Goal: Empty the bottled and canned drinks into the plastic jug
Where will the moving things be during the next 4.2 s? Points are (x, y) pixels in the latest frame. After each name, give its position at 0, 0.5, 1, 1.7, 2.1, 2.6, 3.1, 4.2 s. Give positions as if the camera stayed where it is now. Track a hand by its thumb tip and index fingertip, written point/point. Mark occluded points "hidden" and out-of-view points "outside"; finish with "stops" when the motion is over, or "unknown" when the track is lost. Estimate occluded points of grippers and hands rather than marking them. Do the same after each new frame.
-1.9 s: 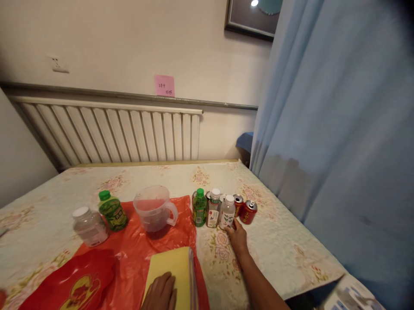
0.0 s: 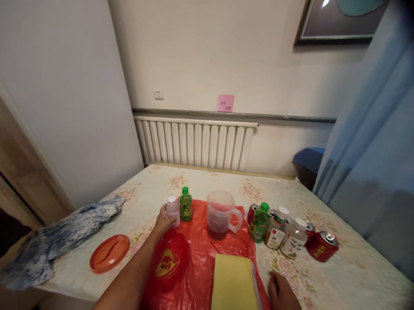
clear bottle with pink label: hidden (173, 213) (177, 218) (205, 273) (204, 274) (204, 274) (204, 277) (205, 277)
white bottle cap: hidden (171, 197) (171, 200) (205, 256) (205, 255) (207, 255) (207, 253) (228, 259)
right hand: (273, 280)/(269, 274) (273, 280)/(269, 275) (274, 282)/(271, 275) (277, 284)/(272, 276) (276, 284)/(271, 277) (279, 281)/(274, 273) (207, 267)/(206, 246) (227, 266)/(222, 250)

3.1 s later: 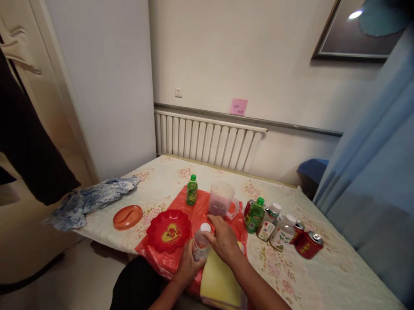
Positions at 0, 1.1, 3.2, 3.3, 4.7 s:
translucent plastic jug: (221, 200) (221, 200) (228, 198) (232, 207) (240, 236)
white bottle cap: (205, 228) (222, 232) (226, 260) stops
right hand: (206, 231)/(206, 217) (221, 237)/(218, 226) (242, 183)/(248, 192) (244, 186)/(251, 197) (234, 213)/(243, 220)

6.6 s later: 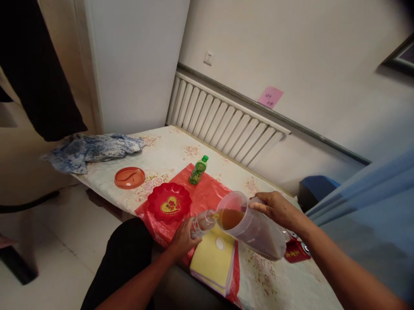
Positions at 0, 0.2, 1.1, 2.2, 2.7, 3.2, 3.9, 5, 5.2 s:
translucent plastic jug: (250, 226) (250, 226) (251, 225) (245, 220) (233, 201) (225, 188) stops
white bottle cap: (220, 244) (220, 244) (220, 244) (220, 244) (220, 244) (220, 244) (221, 238) (213, 214) (212, 214)
right hand: (248, 203)/(253, 210) (248, 202)/(253, 209) (247, 203)/(256, 210) (263, 199)/(268, 212) unknown

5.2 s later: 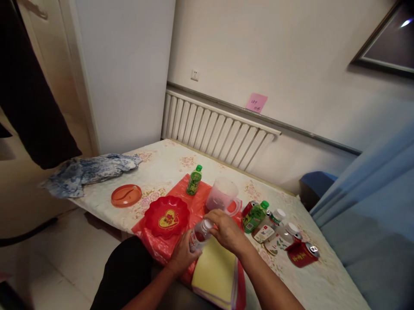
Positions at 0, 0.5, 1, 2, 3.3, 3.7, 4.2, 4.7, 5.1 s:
clear bottle with pink label: (199, 236) (199, 236) (229, 245) (305, 267) (302, 254) stops
white bottle cap: (208, 224) (207, 224) (243, 235) (312, 256) (313, 245) stops
right hand: (210, 228)/(202, 222) (209, 228)/(201, 221) (215, 243)/(220, 214) (286, 271)/(293, 262) (287, 256)/(298, 259) stops

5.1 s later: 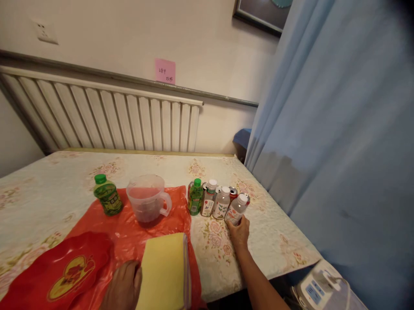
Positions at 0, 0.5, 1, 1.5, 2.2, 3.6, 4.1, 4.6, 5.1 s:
green tea bottle: (108, 195) (108, 195) (108, 195) (108, 195) (108, 195) (108, 198) (99, 203) (112, 246) (119, 262)
green bottle cap: (100, 178) (100, 178) (100, 178) (100, 178) (100, 178) (102, 181) (90, 182) (104, 223) (115, 248)
left hand: (141, 269)/(140, 266) (141, 269)/(140, 266) (141, 269)/(140, 267) (141, 269)/(140, 266) (135, 274)/(138, 276) (113, 197)/(103, 195) (104, 202)/(92, 198) (114, 249)/(104, 235) (120, 274)/(108, 256)
right hand: (229, 219)/(237, 215) (230, 220)/(237, 213) (232, 220)/(238, 213) (232, 220)/(238, 213) (219, 246)/(218, 239) (199, 248)/(196, 248) stops

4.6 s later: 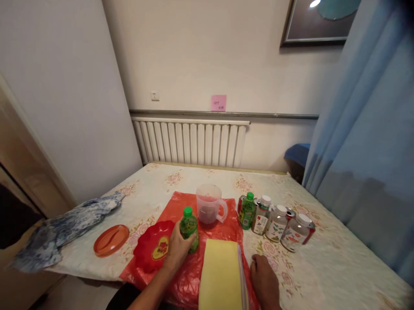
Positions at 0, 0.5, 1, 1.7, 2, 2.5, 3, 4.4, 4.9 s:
green tea bottle: (190, 230) (193, 244) (193, 242) (195, 247) (196, 248) (197, 249) stops
green bottle cap: (188, 211) (194, 231) (194, 227) (195, 228) (197, 229) (199, 229) (193, 232) (222, 260) (222, 260)
left hand: (193, 231)/(186, 220) (196, 251)/(188, 237) (197, 253)/(190, 240) (197, 262)/(191, 249) (198, 262)/(191, 250) (198, 264)/(192, 250) stops
right hand: (256, 262)/(252, 261) (256, 263)/(253, 262) (256, 263)/(252, 261) (256, 263)/(253, 260) (256, 263)/(254, 259) (237, 242)/(236, 236) (194, 234)/(188, 228) unknown

